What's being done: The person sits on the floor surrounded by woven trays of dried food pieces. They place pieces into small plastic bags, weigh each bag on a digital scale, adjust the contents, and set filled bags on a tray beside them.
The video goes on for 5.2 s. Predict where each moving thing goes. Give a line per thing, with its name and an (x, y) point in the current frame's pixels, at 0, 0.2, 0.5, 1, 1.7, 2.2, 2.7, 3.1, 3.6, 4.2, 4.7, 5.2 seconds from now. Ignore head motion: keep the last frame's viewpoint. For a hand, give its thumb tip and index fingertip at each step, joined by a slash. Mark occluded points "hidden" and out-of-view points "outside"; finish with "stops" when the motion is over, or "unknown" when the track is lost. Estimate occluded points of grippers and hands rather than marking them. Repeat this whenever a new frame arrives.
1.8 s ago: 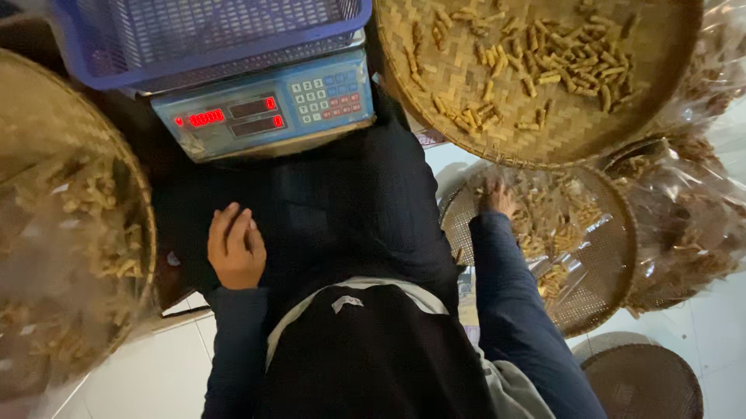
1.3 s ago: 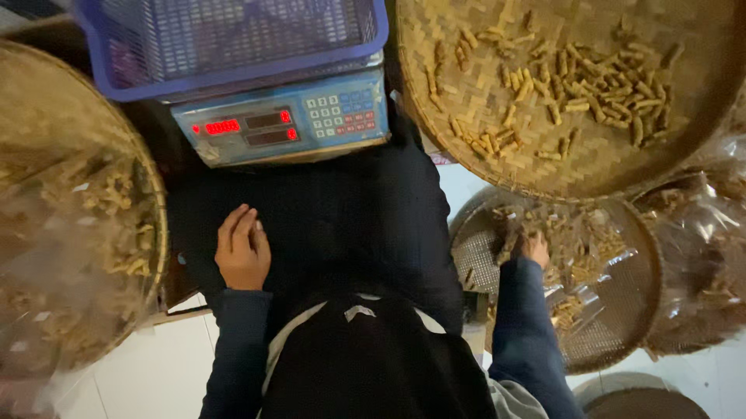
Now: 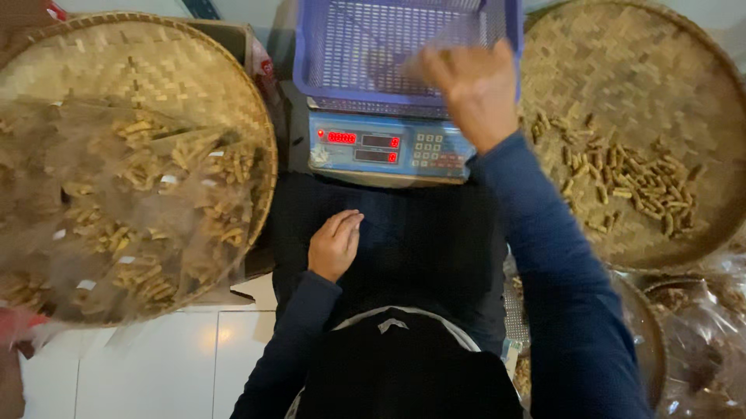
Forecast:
small clear bag of food sticks: (390, 64) (428, 69) stops
dried food stick: hidden hidden hidden hidden hidden hidden (380, 209) (380, 209) (384, 194) (390, 176) hidden hidden
left hand: (356, 225)/(359, 216) (357, 218)/(360, 208) (360, 212)/(363, 201) (362, 210)/(364, 200) (363, 217)/(366, 207) (365, 219)/(368, 209) (365, 210)/(363, 202) (377, 211)/(377, 205) (368, 216)/(369, 215) (367, 223)/(369, 217) (376, 225)/(373, 221) (384, 226)/(382, 220)
right hand: (449, 65)/(431, 49) (420, 87)/(403, 59) (452, 112)/(461, 77) (568, 148)/(606, 139) (521, 132)/(534, 135) (525, 112)/(536, 98) (455, 44)/(453, 30) (418, 195)/(414, 186) (378, 220)/(373, 214) (402, 184)/(396, 177) (503, 119)/(507, 111) (545, 169)/(562, 153)

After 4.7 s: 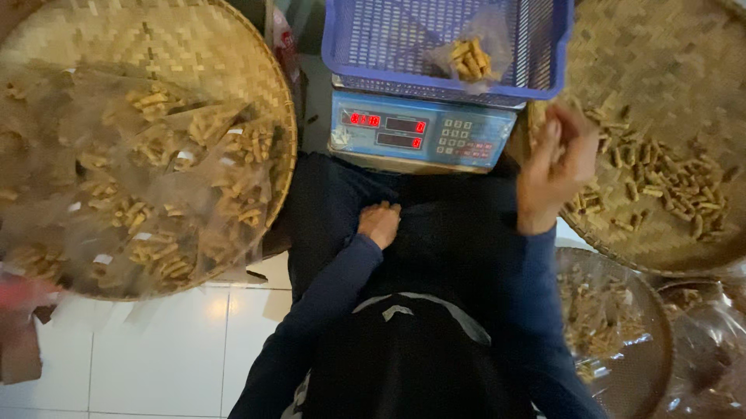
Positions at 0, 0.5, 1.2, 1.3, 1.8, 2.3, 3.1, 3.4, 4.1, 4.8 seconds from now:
small clear bag of food sticks: (470, 58) (470, 58) (470, 58) (470, 58) (487, 44) hidden hidden hidden hidden hidden
left hand: (398, 217)/(394, 212) (406, 218)/(403, 212) (415, 209)/(415, 202) (421, 195)/(421, 185) (475, 21)/(470, 13) unknown
right hand: (555, 121)/(560, 112) (579, 170)/(598, 154) (558, 174)/(568, 172) (562, 172)/(568, 171) (569, 162)/(573, 166) (564, 157)/(566, 159) (563, 168)/(566, 170) (685, 266)/(694, 268) (542, 261)/(560, 239) (516, 365)/(527, 364)

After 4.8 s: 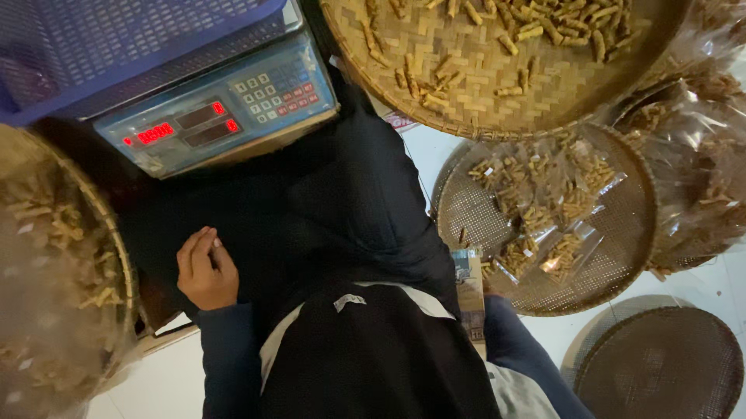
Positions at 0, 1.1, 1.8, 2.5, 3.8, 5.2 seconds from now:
small clear bag of food sticks: (515, 256) (525, 248) (393, 94) (25, 9) outside outside
left hand: (212, 238)/(212, 232) (234, 224)/(232, 216) (178, 235)/(173, 226) (169, 242)/(162, 231) (162, 232)/(156, 223) (149, 231)/(140, 220)
right hand: (488, 272)/(500, 265) (531, 229)/(544, 223) (468, 133)/(487, 138) outside outside outside

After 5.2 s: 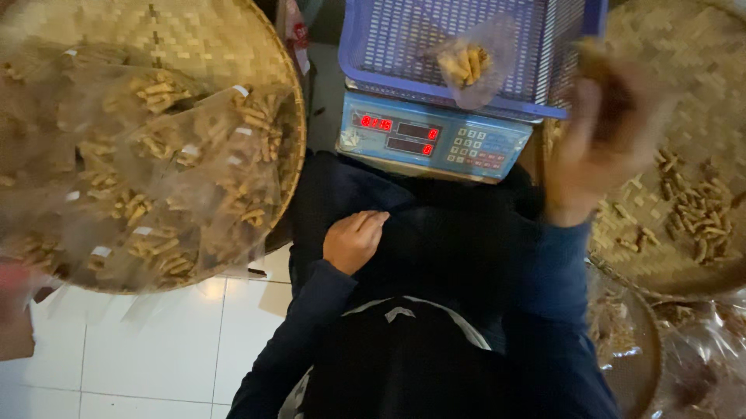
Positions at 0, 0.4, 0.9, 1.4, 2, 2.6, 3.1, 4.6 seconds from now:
small clear bag of food sticks: (467, 63) (467, 63) (480, 44) (117, 14) hidden hidden hidden hidden
small clear bag of food sticks: hidden hidden hidden hidden hidden hidden (546, 290) (481, 83)
left hand: (379, 221)/(384, 212) (422, 141)/(411, 114) (463, 39)/(458, 13) (106, 11)/(105, 1) (158, 106)/(139, 105) (371, 249)/(376, 247) (389, 234)/(395, 227) (364, 245)/(368, 238)
right hand: (593, 85)/(616, 70) (630, 182)/(642, 174) (608, 192)/(610, 188) (631, 215)/(640, 211) (553, 271)/(557, 270) (543, 257)/(563, 246) (562, 280)/(570, 276) (492, 138)/(499, 120)

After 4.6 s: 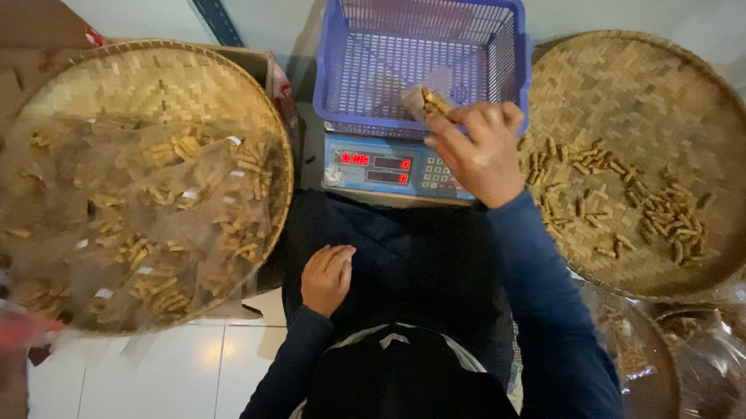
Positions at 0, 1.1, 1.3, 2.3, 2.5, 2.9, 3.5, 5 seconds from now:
left hand: (347, 256)/(350, 249) (350, 248)/(353, 240) (357, 218)/(361, 210) (400, 131)/(411, 118) (404, 127)/(415, 116) (399, 133)/(409, 123) (381, 130)/(402, 112) (337, 252)/(340, 242)
right hand: (436, 138)/(436, 121) (522, 185)/(531, 180) (522, 193)/(535, 187) (444, 100)/(456, 86) (449, 104)/(455, 93) (439, 97)/(440, 91) (493, 81)/(497, 75) (568, 131)/(569, 128)

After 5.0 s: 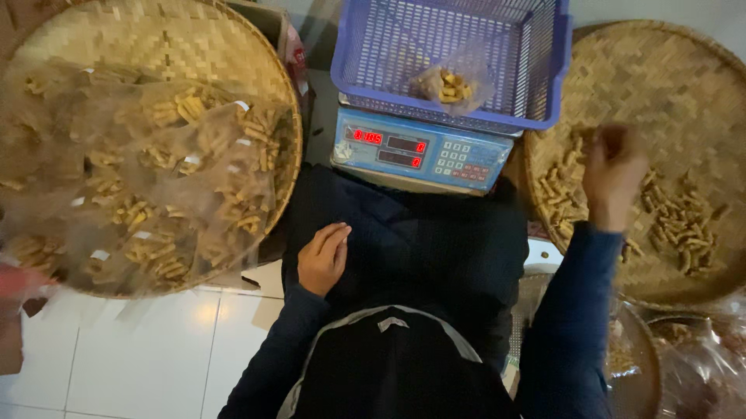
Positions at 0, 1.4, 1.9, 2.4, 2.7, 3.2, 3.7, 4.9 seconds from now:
small clear bag of food sticks: (449, 86) (449, 86) (465, 82) hidden hidden hidden hidden hidden
left hand: (343, 236)/(347, 228) (372, 192)/(367, 176) (453, 53)/(455, 47) (83, 1)/outside (108, 81)/(102, 71) (155, 179)/(134, 164) (373, 225)/(377, 217) (365, 233)/(370, 225)
right hand: (597, 133)/(598, 130) (553, 196)/(571, 191) (560, 191)/(567, 196) (557, 194)/(566, 200) (554, 202)/(561, 205) (570, 310)/(591, 317) (559, 311)/(573, 307) (658, 290)/(662, 293)

